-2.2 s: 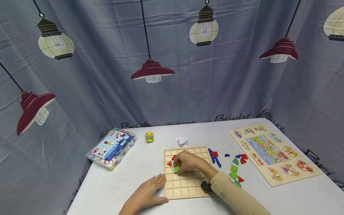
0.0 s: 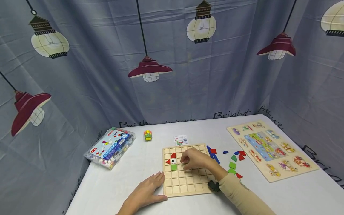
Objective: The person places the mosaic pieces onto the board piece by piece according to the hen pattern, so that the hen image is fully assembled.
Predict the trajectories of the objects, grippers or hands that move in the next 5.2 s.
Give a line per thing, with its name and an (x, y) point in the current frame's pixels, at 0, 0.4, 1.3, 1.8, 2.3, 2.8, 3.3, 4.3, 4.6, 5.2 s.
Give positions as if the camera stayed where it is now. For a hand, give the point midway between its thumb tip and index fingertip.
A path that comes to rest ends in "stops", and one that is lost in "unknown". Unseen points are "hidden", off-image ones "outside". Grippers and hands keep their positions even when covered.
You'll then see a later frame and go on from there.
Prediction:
light green square tile: (232, 165) (232, 165) (232, 165) (232, 165) (233, 165) (232, 164) (232, 163) (229, 159) (228, 160) (225, 159)
right hand: (186, 167) (199, 165) (220, 159) (231, 164) (235, 168) (236, 167) (236, 166) (232, 163) (231, 162) (228, 162)

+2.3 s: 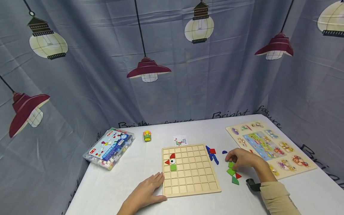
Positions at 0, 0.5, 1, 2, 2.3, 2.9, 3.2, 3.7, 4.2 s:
light green square tile: (232, 165) (231, 164) (231, 163) (228, 159) (227, 159) (224, 159) (223, 159) (217, 161) (209, 162)
right hand: (234, 168) (235, 167) (235, 166) (231, 162) (230, 162) (227, 162) (226, 163) (220, 164) (212, 165)

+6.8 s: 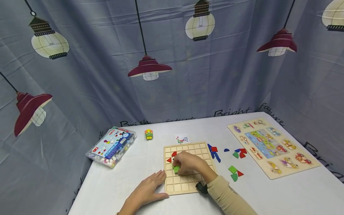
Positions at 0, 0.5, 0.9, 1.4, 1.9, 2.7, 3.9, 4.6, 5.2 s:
right hand: (180, 172) (179, 174) (179, 175) (180, 176) (182, 173) (196, 173) (232, 180) (234, 179) (236, 178)

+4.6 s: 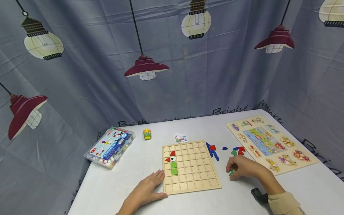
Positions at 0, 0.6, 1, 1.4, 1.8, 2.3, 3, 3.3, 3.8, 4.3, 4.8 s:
dark green quarter-circle tile: (232, 173) (232, 173) (232, 172) (232, 171) (231, 171) (225, 171) (208, 172) (201, 171) (187, 173) (176, 175) (175, 178)
right hand: (232, 178) (235, 177) (235, 176) (235, 175) (234, 175) (229, 174) (212, 176) (203, 175) (190, 176) (180, 179) (179, 183)

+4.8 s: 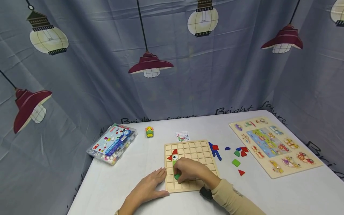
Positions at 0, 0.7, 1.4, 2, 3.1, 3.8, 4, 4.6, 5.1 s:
right hand: (181, 182) (180, 182) (180, 181) (184, 176) (212, 166) (229, 161) (232, 161) (237, 164) (237, 164)

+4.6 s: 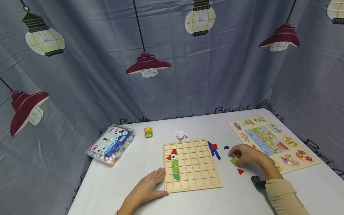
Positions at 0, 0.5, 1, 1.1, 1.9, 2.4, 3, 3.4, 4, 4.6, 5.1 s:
light green square tile: (234, 161) (233, 160) (233, 160) (233, 160) (230, 158) (225, 157) (212, 159) (202, 161) (187, 170) (183, 173) (183, 175)
right hand: (236, 163) (236, 163) (237, 163) (237, 164) (234, 161) (228, 160) (215, 161) (205, 164) (190, 173) (186, 177) (187, 180)

